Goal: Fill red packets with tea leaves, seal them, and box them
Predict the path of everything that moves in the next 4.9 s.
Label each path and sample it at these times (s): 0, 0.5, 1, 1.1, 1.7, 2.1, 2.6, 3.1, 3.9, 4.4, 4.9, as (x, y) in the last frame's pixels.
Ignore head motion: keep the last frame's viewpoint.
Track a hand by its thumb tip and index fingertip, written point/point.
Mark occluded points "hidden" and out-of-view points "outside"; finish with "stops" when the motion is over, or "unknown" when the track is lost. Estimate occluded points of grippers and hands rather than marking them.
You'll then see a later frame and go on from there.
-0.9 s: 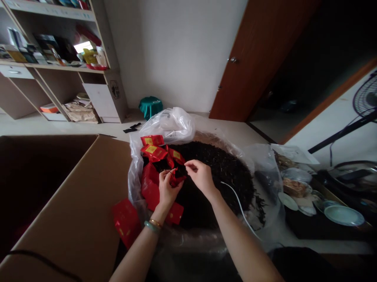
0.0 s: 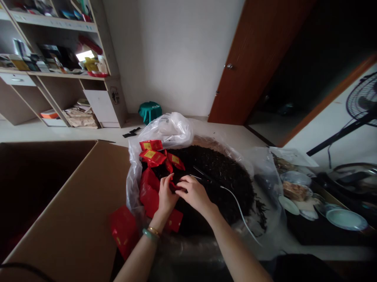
red tea packet: (174, 186) (185, 184) (183, 188) (183, 188) (184, 186) (184, 187) (185, 185) (184, 186) (178, 192) (178, 192) (179, 196)
black handheld heat sealer: (205, 177) (205, 177) (205, 177) (205, 177) hidden hidden hidden hidden (200, 178) (199, 180) (187, 178)
left hand: (180, 188)/(172, 173) (186, 191)/(184, 176) (189, 195)/(184, 192) (190, 196)/(185, 193) (190, 195)/(185, 189) (190, 194)/(186, 189) (187, 189)/(185, 184) (187, 190)/(184, 182) (186, 189)/(182, 185) stops
right hand: (179, 186)/(177, 184) (186, 176)/(186, 179) (181, 184)/(184, 187) (181, 188)/(183, 189) (185, 182)/(187, 186) (181, 182)/(186, 187) (186, 178)/(186, 178) (185, 176)/(186, 168) (196, 178)/(197, 169) (201, 184)/(200, 172) (185, 184)/(185, 172)

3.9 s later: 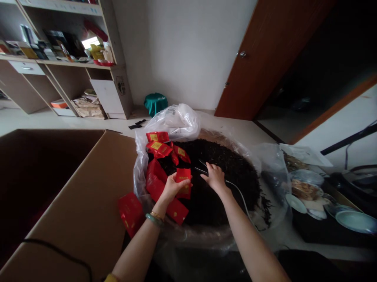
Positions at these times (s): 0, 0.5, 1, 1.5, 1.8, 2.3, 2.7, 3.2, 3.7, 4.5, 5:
red tea packet: (184, 183) (184, 182) (185, 186) (185, 188) (185, 188) (185, 189) (185, 189) (184, 189) (185, 190) (181, 184) (182, 186)
black handheld heat sealer: (206, 170) (204, 173) (194, 170) (191, 172) (191, 171) (191, 173) (190, 173) (189, 175) (191, 174) (212, 183) (212, 183)
left hand: (192, 180)/(188, 176) (192, 179)/(187, 177) (192, 182)/(189, 178) (193, 182)/(189, 180) (193, 182)/(189, 180) (192, 182)/(190, 180) (187, 176)/(185, 171) (185, 175)/(184, 173) (189, 178)/(184, 167) (179, 171)/(179, 177) (181, 172)/(184, 174)
right hand: (201, 170)/(202, 161) (206, 176)/(205, 164) (191, 175)/(191, 164) (189, 176)/(189, 172) (189, 174)/(190, 173) (188, 177)/(189, 173) (188, 175)/(188, 173) (187, 178)/(186, 174) (188, 176)/(187, 172) (196, 169)/(195, 167) (184, 172)/(186, 175)

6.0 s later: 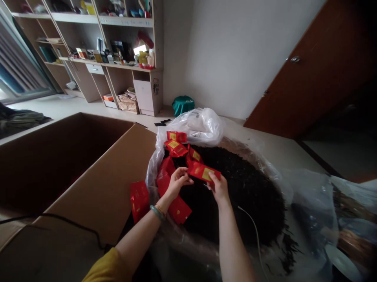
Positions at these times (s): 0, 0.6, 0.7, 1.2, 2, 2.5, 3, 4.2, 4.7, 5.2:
red tea packet: (204, 172) (234, 162) (213, 143) (75, 158) hidden hidden hidden hidden hidden hidden
red tea packet: hidden hidden hidden hidden (183, 194) (189, 179) (191, 175) hidden (182, 187) (182, 187)
left hand: (190, 175)/(188, 172) (197, 187)/(197, 183) (197, 187)/(197, 182) (190, 180)/(192, 182) (183, 171)/(187, 168) (182, 165)/(175, 157) (181, 167)/(181, 162) (174, 166)/(175, 162) (178, 148)/(163, 148) (180, 142)/(168, 135)
right hand: (212, 171)/(211, 174) (230, 168)/(230, 167) (220, 163)/(221, 158) (192, 179)/(193, 182) (184, 190)/(184, 192) (193, 177)/(193, 179) (147, 202)/(156, 199) (154, 160)/(163, 145) (184, 157)/(195, 147) (187, 143)/(189, 143)

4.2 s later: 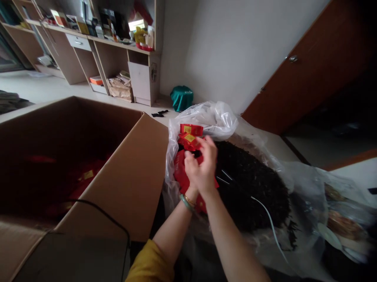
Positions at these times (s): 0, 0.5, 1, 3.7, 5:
left hand: (193, 159)/(193, 155) (194, 141)/(177, 141) (194, 135)/(178, 126) (178, 129)/(176, 128) (171, 159)/(177, 153)
right hand: (188, 155)/(197, 138) (198, 150)/(208, 140) (205, 136)/(204, 136) (187, 142)/(199, 122) (165, 156)/(163, 150)

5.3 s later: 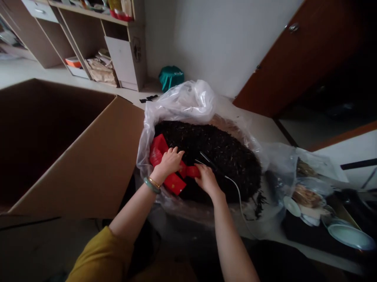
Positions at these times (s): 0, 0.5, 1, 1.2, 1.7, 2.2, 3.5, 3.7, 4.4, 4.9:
red tea packet: (185, 170) (194, 171) (198, 167) (197, 169) (197, 172) (197, 167) (203, 159) (209, 157) (204, 159) (201, 165)
small red packet with gold label: (194, 171) (199, 166) (184, 131) (169, 137) stops
left hand: (180, 166)/(184, 152) (184, 162)/(189, 158) (183, 158)/(183, 155) (188, 156)/(186, 150) (192, 160)/(194, 157) (193, 159)/(195, 156) (194, 160)/(198, 156) (195, 163)/(202, 152) (191, 163)/(199, 155) (192, 168)/(199, 161)
right hand: (197, 176)/(192, 164) (198, 173)/(204, 161) (192, 138)/(192, 128) (189, 160)/(186, 155) (201, 162)/(195, 154) (202, 161)/(200, 154) (203, 161)/(201, 163) (207, 159)/(205, 161) (198, 161)/(197, 160) (191, 166)/(191, 171)

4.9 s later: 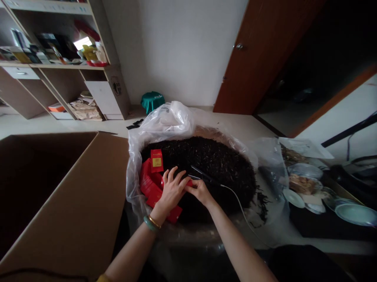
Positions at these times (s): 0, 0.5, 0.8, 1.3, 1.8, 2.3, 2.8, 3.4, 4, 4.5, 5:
red tea packet: (188, 183) (188, 182) (188, 185) (188, 182) (182, 177) (178, 173) (177, 173) stops
handful of dark tea leaves: hidden hidden hidden hidden hidden hidden hidden (187, 188) (184, 165) (176, 168) hidden
left hand: (185, 186)/(190, 177) (184, 186)/(186, 175) (183, 188)/(189, 175) (183, 188)/(188, 174) (181, 182)/(182, 172) (178, 178)/(176, 169) (177, 178)/(176, 169) (177, 178)/(175, 168) stops
right hand: (182, 186)/(184, 190) (186, 185)/(182, 182) (189, 177)/(180, 181) (191, 174)/(179, 179) (191, 166)/(183, 180) (191, 185)/(184, 182) unknown

